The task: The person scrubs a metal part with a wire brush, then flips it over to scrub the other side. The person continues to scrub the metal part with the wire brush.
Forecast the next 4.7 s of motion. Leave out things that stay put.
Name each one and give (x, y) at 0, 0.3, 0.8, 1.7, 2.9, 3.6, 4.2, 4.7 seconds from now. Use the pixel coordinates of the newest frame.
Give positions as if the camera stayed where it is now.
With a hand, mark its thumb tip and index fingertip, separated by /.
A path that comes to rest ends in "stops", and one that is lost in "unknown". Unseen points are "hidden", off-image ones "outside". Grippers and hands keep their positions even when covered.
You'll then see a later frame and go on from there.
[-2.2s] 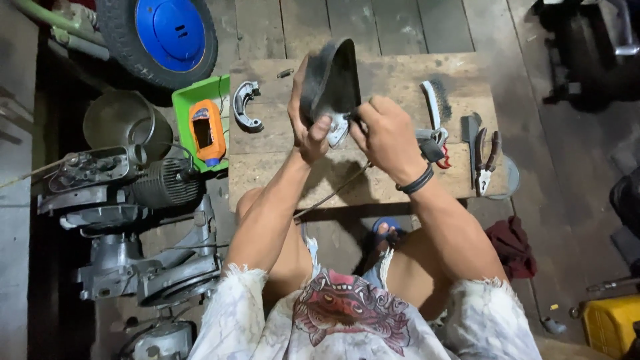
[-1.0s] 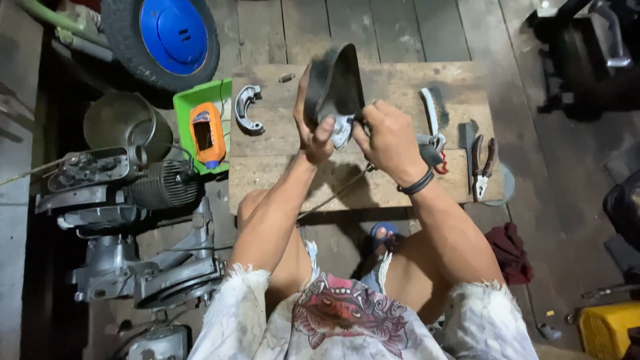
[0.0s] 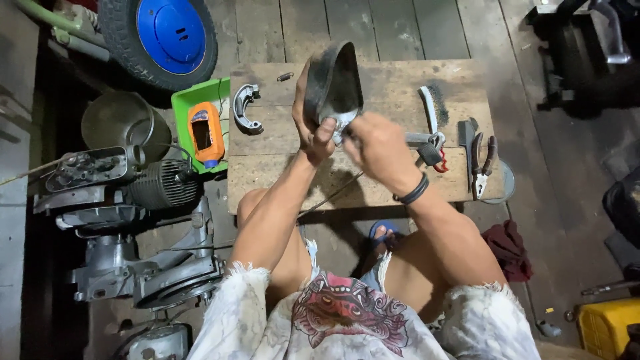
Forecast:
gray rectangular metal cover: (333, 90) (336, 92) (335, 94) (334, 93) (334, 91) (336, 95) (336, 96) (317, 91)
small dark wire brush: (349, 133) (351, 136) (358, 126) (348, 142) (348, 139) (349, 135) (358, 128) (382, 117)
left hand: (331, 120)/(313, 61) (333, 121)/(315, 63) (331, 122)/(313, 64) (331, 128)/(310, 61) (331, 126)/(309, 61) (340, 132)/(317, 63) (335, 130)/(315, 66) (299, 103)/(278, 71)
right hand: (352, 130)/(354, 142) (349, 135)/(358, 138) (356, 125)/(366, 135) (340, 144)/(353, 144) (339, 144)/(350, 144) (342, 143)/(353, 140) (351, 136)/(362, 134) (373, 116)/(374, 111)

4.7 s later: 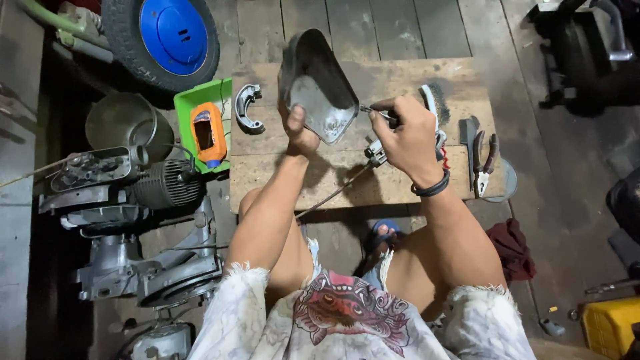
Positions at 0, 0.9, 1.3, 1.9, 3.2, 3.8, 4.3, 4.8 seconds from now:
gray rectangular metal cover: (318, 88) (314, 84) (323, 89) (341, 101) (357, 126) (364, 130) (366, 135) (371, 137)
small dark wire brush: (383, 114) (388, 108) (387, 105) (390, 103) (396, 97) (399, 105) (388, 106) (382, 105)
left hand: (300, 101)/(280, 69) (299, 71)/(281, 51) (286, 63)/(307, 52) (321, 70)/(315, 63) (336, 82)/(354, 93) (353, 83)/(365, 89) (357, 91)/(375, 105) (364, 89)/(384, 106)
right hand: (374, 114)/(375, 108) (380, 105)/(378, 100) (384, 104)/(380, 97) (388, 106)/(387, 97) (400, 98)/(398, 89) (392, 105)/(395, 102) (384, 112)/(394, 109) (382, 109)/(388, 107)

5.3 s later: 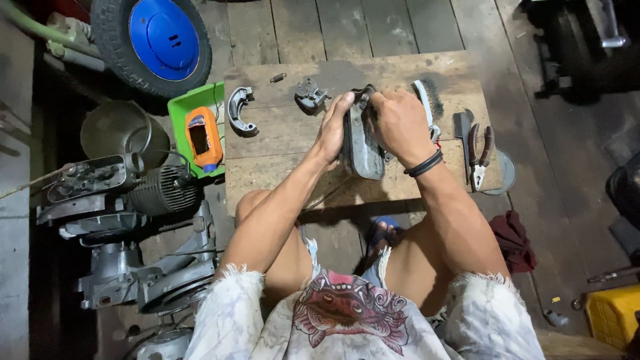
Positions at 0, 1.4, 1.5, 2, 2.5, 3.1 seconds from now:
gray rectangular metal cover: (364, 136) (359, 133) (360, 134) (365, 145) (353, 118) (352, 124)
small dark wire brush: (370, 100) (371, 105) (369, 104) (389, 96) (412, 87) (413, 89)
left hand: (355, 94)/(363, 99) (345, 84)/(368, 101) (348, 88)/(367, 106) (373, 105)/(375, 109) (331, 77)/(361, 92) (338, 82)/(356, 95)
right hand: (372, 112)/(376, 110) (372, 114)/(379, 107) (369, 113)/(376, 107) (379, 117)/(375, 119) (403, 86)/(406, 79) (409, 87)/(410, 79)

